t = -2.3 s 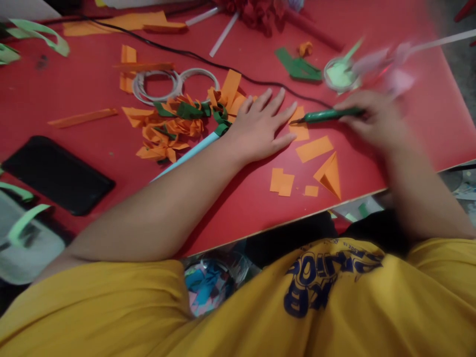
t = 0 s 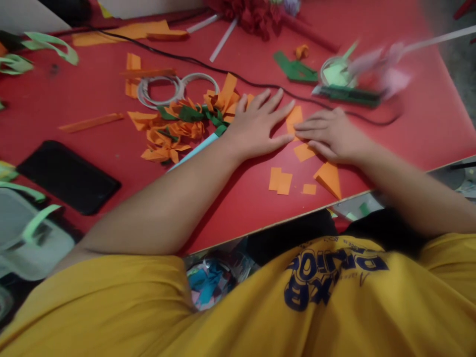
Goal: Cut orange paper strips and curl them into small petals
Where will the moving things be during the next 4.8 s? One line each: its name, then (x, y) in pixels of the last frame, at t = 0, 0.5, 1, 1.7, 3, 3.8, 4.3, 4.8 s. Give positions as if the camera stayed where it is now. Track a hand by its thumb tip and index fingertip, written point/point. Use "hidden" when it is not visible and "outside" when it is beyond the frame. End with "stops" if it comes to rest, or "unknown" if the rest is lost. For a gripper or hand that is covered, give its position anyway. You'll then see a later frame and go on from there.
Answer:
green utility knife: (347, 95) (347, 95) (340, 96) (340, 107) (324, 117) (329, 117) (339, 114) (349, 102)
left hand: (293, 136)/(296, 101) (297, 136)/(300, 107) (296, 138)/(302, 108) (295, 137)/(298, 114) (291, 138)/(298, 122) (297, 138)/(298, 120) (302, 140)/(300, 120) (298, 141)/(298, 120)
right hand: (306, 143)/(289, 137) (305, 144)/(289, 137) (332, 105)/(323, 90) (341, 114)/(333, 100) (325, 125)/(317, 112) (331, 122)/(324, 111) (343, 121)/(336, 111) (353, 117)/(344, 98)

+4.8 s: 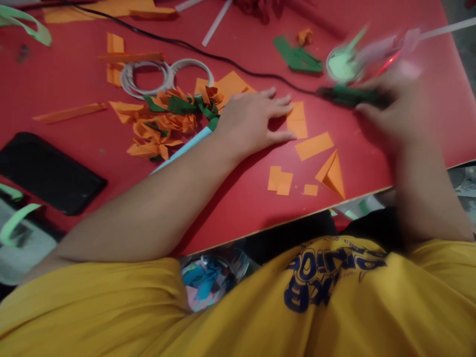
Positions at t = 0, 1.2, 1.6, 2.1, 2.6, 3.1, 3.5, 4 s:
folded orange paper piece: (297, 120) (295, 117) (295, 118) (296, 121) (302, 144) (301, 141) (297, 112) (283, 104)
orange paper rectangle: (314, 146) (314, 146) (314, 146) (314, 146) (316, 161) (320, 156) stops
left hand: (299, 138)/(299, 115) (293, 136)/(296, 113) (293, 139)/(297, 115) (294, 138)/(300, 124) (298, 136)/(301, 122) (302, 153)/(298, 136) (301, 126)/(296, 89) (290, 90)/(283, 91)
right hand: (358, 113)/(349, 92) (308, 152)/(289, 139) (309, 154)/(291, 142) (307, 155)/(289, 140) (313, 142)/(303, 136) (310, 147)/(310, 133) (292, 99)/(296, 94) (281, 111)/(285, 91)

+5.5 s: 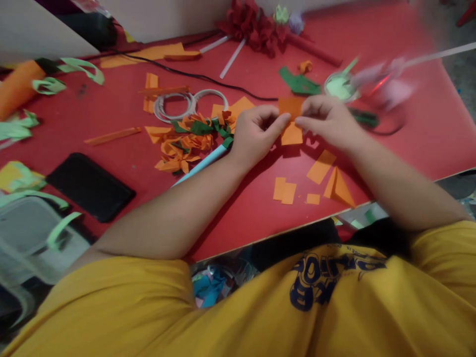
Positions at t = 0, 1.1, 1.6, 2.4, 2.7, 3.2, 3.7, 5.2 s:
folded orange paper piece: (291, 119) (316, 104) (310, 110) (298, 116) (297, 117) (300, 114) (298, 122) (297, 130)
left hand: (290, 114)/(279, 129) (300, 137)/(292, 102) (287, 116)/(282, 88) (285, 112)/(291, 114) (293, 118)/(287, 119) (297, 119)/(289, 122) (298, 124)/(287, 126) (295, 135)/(288, 135)
right hand: (285, 126)/(302, 121) (314, 98)/(327, 97) (305, 115)/(313, 107) (287, 122)/(304, 109) (287, 125)/(305, 111) (289, 122)/(308, 107) unknown

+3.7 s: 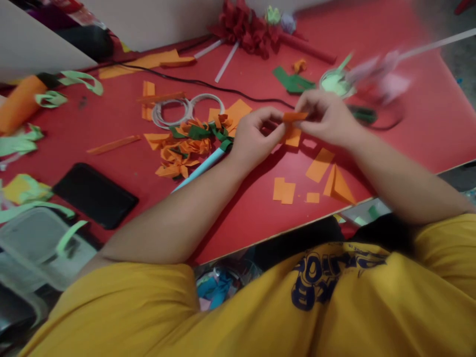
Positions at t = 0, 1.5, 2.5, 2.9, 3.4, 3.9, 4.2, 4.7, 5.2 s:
green utility knife: (359, 113) (359, 113) (359, 113) (359, 113) (359, 113) (335, 109) (326, 128) (315, 135) (315, 135)
folded orange paper piece: (294, 121) (294, 129) (295, 142) stops
left hand: (294, 123)/(284, 126) (292, 134)/(285, 135) (289, 131)/(283, 133) (295, 143)/(287, 136) (292, 153)/(291, 142) (293, 151)/(297, 137) (294, 151)/(299, 137) (293, 151)/(294, 136) (294, 151)/(299, 135)

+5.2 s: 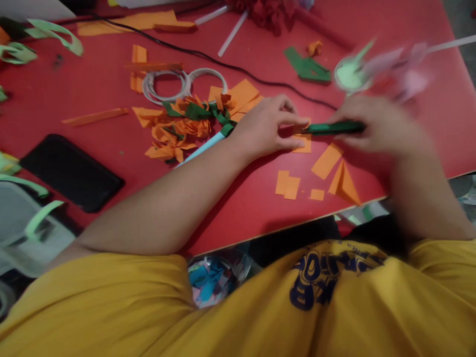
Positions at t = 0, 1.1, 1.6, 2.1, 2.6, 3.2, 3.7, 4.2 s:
green utility knife: (331, 128) (331, 132) (333, 133) (336, 135) (364, 136) (357, 126) (377, 133) (377, 133)
left hand: (300, 144)/(306, 127) (301, 145)/(307, 130) (297, 146)/(307, 130) (297, 145)/(308, 129) (297, 145)/(308, 126) (301, 152)/(309, 122) (303, 151)/(312, 123) (292, 155)/(310, 121)
right hand: (333, 140)/(326, 134) (329, 147)/(325, 136) (330, 145)/(326, 137) (331, 147)/(327, 136) (359, 144)/(355, 132) (349, 136)/(344, 124) (307, 165)/(296, 150) (302, 172)/(294, 155)

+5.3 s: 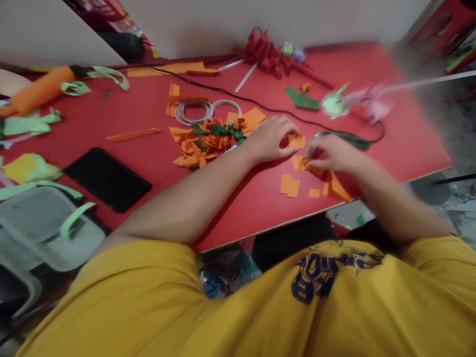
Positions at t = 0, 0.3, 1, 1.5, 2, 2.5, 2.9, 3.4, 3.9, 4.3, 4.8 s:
folded orange paper piece: (297, 145) (296, 144) (300, 141) (304, 141) (299, 136) (298, 136) (302, 132) (303, 131) (302, 155) (301, 156) (298, 151)
left hand: (294, 150)/(296, 139) (292, 149)/(299, 130) (296, 144)/(299, 131) (304, 143)/(302, 133) (296, 133)/(294, 122) (291, 134)/(294, 122) (296, 133)/(295, 121) (301, 133)/(294, 134) (298, 154)/(302, 147) (299, 164)/(302, 153) (302, 162)/(306, 154)
right hand: (305, 166)/(306, 161) (297, 167)/(298, 155) (303, 151)/(306, 144) (296, 142)/(303, 134) (296, 138)/(304, 128) (304, 132)/(310, 129) (304, 130)/(311, 122) (297, 137)/(306, 125) (327, 142)/(336, 133) (340, 146)/(348, 139) (341, 144)/(348, 135)

